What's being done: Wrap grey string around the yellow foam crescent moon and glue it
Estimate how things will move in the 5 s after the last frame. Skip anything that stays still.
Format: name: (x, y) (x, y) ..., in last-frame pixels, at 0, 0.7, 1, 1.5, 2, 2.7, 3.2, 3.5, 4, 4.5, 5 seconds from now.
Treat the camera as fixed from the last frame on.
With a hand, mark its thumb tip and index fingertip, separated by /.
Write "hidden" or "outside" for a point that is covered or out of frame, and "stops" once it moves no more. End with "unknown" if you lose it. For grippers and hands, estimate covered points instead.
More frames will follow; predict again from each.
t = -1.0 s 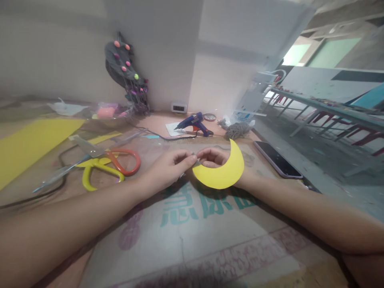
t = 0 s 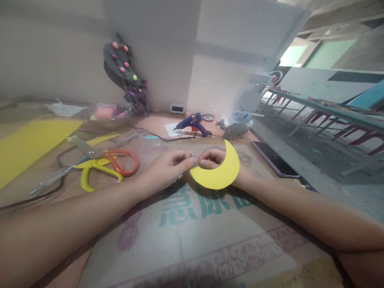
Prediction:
yellow foam crescent moon: (224, 174) (218, 154) (227, 144) (225, 146) (224, 147) (223, 148) (224, 147) (220, 141) (221, 152) (229, 157) (201, 194)
grey string: (196, 162) (186, 156) (194, 152) (194, 155) (194, 158) (194, 160) (194, 158) (191, 158) (194, 161) (199, 162) (197, 159)
left hand: (195, 159)/(188, 170) (189, 148)/(184, 159) (192, 154)/(193, 161) (194, 161)/(196, 149) (192, 163)/(199, 151) (189, 164)/(197, 155) (191, 154)/(193, 153) (190, 152)/(188, 158) (193, 156)/(192, 162) (195, 160)/(196, 163) (191, 160)/(195, 160)
right hand: (196, 163)/(201, 163) (199, 173)/(192, 163) (203, 158)/(204, 170) (202, 161)/(204, 172) (203, 162)/(204, 172) (202, 164)/(205, 174) (200, 164)/(204, 175) (199, 167)/(199, 174) (203, 158)/(199, 162) (206, 148)/(199, 156) (200, 159)/(199, 165)

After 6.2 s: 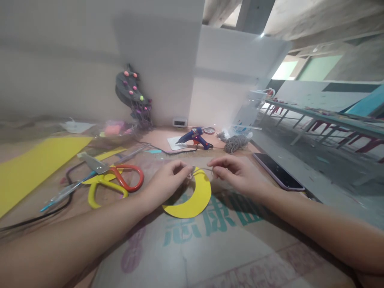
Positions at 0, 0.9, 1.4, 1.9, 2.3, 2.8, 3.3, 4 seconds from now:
grey string: (201, 170) (196, 190) (196, 190) stops
right hand: (214, 169)/(208, 167) (211, 165)/(205, 158) (211, 166)/(205, 159) (209, 167)/(203, 161) (209, 168)/(202, 161) (209, 167)/(202, 161) (219, 152)/(214, 145) unknown

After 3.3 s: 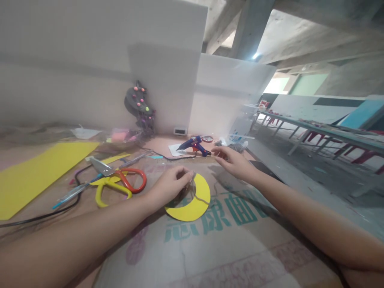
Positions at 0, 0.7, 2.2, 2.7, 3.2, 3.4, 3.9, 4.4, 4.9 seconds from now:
blue hot glue gun: (193, 144) hidden (223, 179) stops
left hand: (195, 174)/(191, 182) (195, 174)/(192, 182) (189, 168)/(187, 178) stops

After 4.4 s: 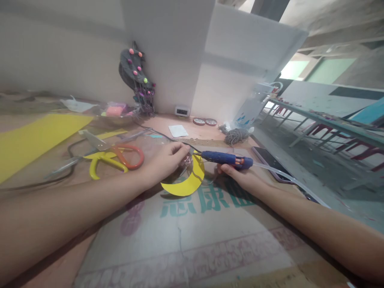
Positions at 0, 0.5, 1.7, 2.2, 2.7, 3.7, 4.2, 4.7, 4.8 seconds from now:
yellow foam crescent moon: (193, 182) (194, 181) (194, 184) (193, 184) (193, 184) (198, 189) (198, 185) (195, 175) (197, 180)
blue hot glue gun: (226, 159) (226, 159) (226, 158) (227, 157) (225, 156) (197, 122) stops
grey string: (193, 172) (193, 172) (194, 173) (195, 173) (194, 173) (196, 176) (197, 175) (197, 162) (200, 165)
right hand: (219, 165)/(219, 171) (220, 164)/(220, 169) (220, 163)/(218, 165) (219, 162)/(218, 166) (219, 161)/(218, 165) (195, 128)/(196, 127) (206, 136)/(206, 135) (209, 177)/(206, 170) (211, 169)/(209, 168)

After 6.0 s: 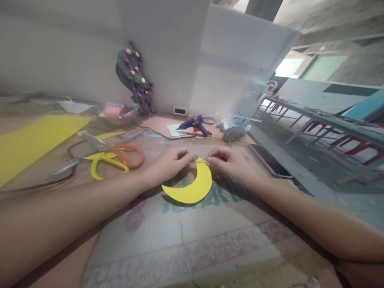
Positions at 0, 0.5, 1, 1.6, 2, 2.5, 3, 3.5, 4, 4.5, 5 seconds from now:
yellow foam crescent moon: (200, 189) (201, 199) (201, 197) (199, 199) (200, 202) (202, 198) (203, 185) (205, 189) (205, 186) (203, 186) (202, 185)
grey string: (200, 162) (201, 165) (202, 163) (201, 165) (202, 167) (202, 163) (199, 155) stops
left hand: (196, 154)/(191, 166) (199, 162)/(193, 173) (198, 159)/(193, 171) (199, 161)/(193, 174) (200, 164)/(193, 175) (200, 160)/(195, 172) (196, 153)/(193, 162) (200, 161)/(198, 164) (200, 158)/(197, 163) (198, 153)/(192, 165) (199, 160)/(196, 164)
right hand: (207, 159)/(208, 162) (204, 158)/(204, 162) (208, 158)/(208, 161) (207, 161)/(205, 162) (206, 161)/(204, 163) (217, 156)/(208, 150) (208, 160)/(209, 168) stops

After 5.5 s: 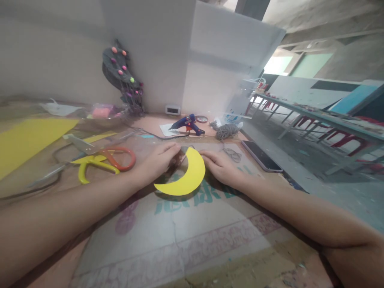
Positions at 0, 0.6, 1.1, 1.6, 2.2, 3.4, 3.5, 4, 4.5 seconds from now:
yellow foam crescent moon: (192, 178) (192, 181) (191, 191) (195, 186) (195, 187) (198, 200) (199, 200) (196, 189) (198, 186)
grey string: (185, 150) (186, 151) (190, 159) (191, 157) (192, 157) (194, 165) (193, 165) (190, 157) (191, 153)
small black thread snips: hidden hidden (215, 143) (214, 156) (215, 155) (209, 154) (209, 154) (219, 152) (211, 155)
left hand: (182, 146)/(181, 156) (184, 147)/(182, 158) (189, 154)/(185, 168) (187, 152)/(183, 165) (190, 154)/(186, 168) (192, 161)/(186, 175) (192, 161)/(187, 174) (187, 151)/(185, 166) (191, 157)/(189, 158)
right hand: (200, 157)/(194, 164) (194, 173)/(187, 168) (207, 147)/(211, 150) (204, 157)/(204, 164) (206, 155)/(200, 152) (198, 160)/(196, 164) (197, 160)/(197, 164) (205, 153)/(205, 156) (199, 157)/(205, 167)

